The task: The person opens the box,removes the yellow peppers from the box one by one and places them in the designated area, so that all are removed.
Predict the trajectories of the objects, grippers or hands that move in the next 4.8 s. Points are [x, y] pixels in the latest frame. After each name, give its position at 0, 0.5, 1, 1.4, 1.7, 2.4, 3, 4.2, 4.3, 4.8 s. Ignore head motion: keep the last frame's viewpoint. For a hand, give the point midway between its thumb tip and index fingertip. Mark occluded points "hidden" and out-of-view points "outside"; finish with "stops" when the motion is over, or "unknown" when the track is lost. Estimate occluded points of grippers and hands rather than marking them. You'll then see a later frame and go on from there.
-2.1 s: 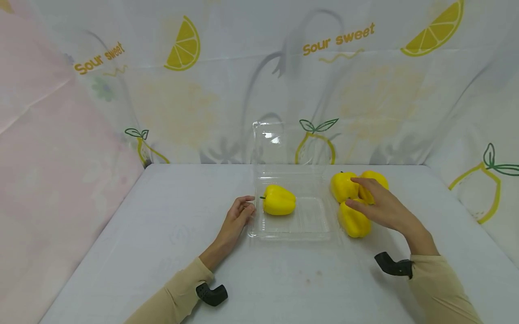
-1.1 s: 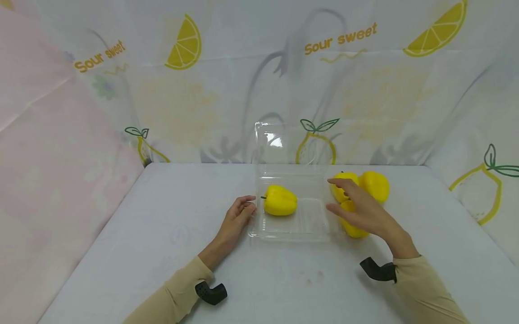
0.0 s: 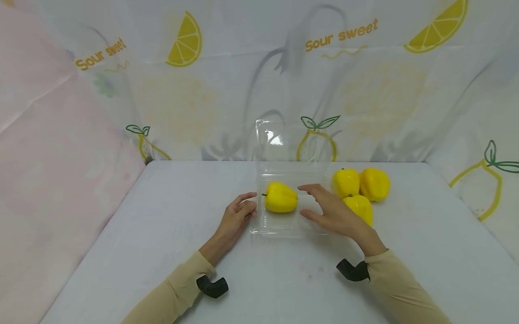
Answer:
yellow bell pepper: [281, 198] [281, 198] [279, 197] [278, 199] [278, 199] [279, 199] [283, 195] [301, 186] [304, 186] [315, 185]
right hand: [296, 202] [276, 200] [270, 200] [270, 200] [270, 200] [271, 199] [278, 194] [303, 183] [305, 183] [318, 181]

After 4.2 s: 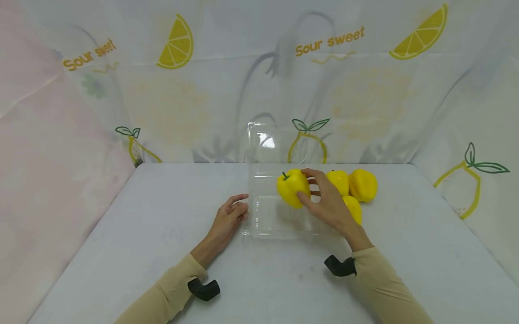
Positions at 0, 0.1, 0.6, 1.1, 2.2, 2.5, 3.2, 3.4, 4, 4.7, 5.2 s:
yellow bell pepper: [293, 187] [295, 187] [306, 186] [316, 184] [337, 183] [341, 184] [356, 191] [358, 191] [365, 189] [376, 191] [378, 194]
right hand: [295, 184] [297, 184] [309, 182] [321, 180] [342, 177] [348, 177] [363, 181] [365, 181] [374, 180] [386, 180] [387, 184]

